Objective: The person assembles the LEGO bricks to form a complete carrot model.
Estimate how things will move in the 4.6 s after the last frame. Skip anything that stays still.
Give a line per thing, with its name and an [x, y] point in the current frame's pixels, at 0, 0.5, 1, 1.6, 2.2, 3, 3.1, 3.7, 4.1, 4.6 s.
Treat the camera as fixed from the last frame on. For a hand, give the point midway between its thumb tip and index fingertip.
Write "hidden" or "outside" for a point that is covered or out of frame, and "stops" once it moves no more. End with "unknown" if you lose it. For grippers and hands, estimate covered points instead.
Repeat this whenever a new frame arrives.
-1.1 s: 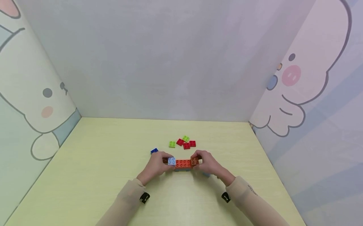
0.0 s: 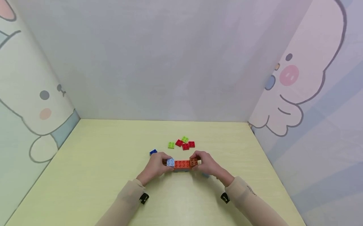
dark blue square brick: [153, 152] [153, 152] [153, 152] [153, 152] [153, 152] [155, 153] [155, 153] [155, 151] [163, 150] [168, 152]
left hand: [173, 167] [173, 167] [173, 166] [170, 166] [158, 156] [156, 155] [156, 155] [156, 152] [166, 150] [171, 153]

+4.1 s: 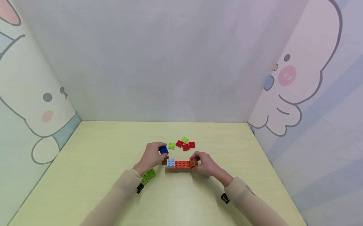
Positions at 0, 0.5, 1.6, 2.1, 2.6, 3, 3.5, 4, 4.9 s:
dark blue square brick: [163, 150] [168, 152] [178, 160] stops
left hand: [166, 151] [172, 153] [183, 164] [182, 165] stops

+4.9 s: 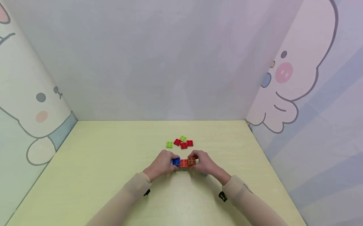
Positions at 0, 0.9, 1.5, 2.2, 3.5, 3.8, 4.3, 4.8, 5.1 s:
left hand: [179, 165] [179, 166] [174, 166] [162, 164] [169, 167] stops
right hand: [189, 165] [188, 166] [189, 166] [189, 166] [189, 166] [189, 166] [197, 167] [200, 172] [200, 172]

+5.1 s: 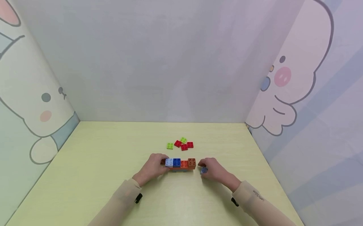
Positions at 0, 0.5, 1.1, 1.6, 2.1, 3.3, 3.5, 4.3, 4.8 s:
light blue square brick: [204, 170] [203, 161] [191, 154] [184, 158] [183, 161] stops
right hand: [200, 173] [199, 163] [186, 157] [179, 161] [179, 163] [182, 167] stops

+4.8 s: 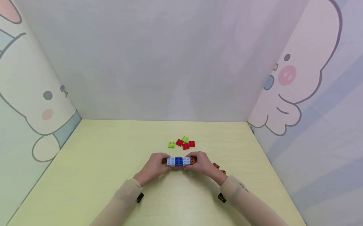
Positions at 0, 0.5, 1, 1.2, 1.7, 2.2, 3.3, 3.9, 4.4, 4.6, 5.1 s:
lime green square brick: hidden hidden [152, 171] [152, 170] [152, 166] [160, 156] [174, 158] stops
left hand: [171, 166] [160, 166] [154, 173] [153, 174] [153, 169] [163, 160] [178, 161] stops

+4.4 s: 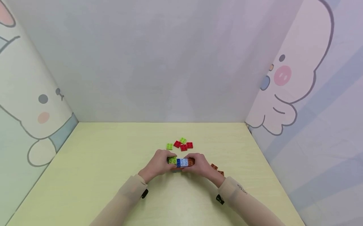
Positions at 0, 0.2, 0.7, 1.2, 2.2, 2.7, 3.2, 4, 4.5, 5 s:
brown square brick: [214, 167] [214, 167] [214, 167] [214, 167] [214, 167] [214, 167] [214, 167] [213, 164] [203, 156] [192, 157]
right hand: [182, 168] [182, 167] [183, 168] [183, 168] [185, 168] [191, 167] [206, 166] [209, 168] [201, 159] [189, 159]

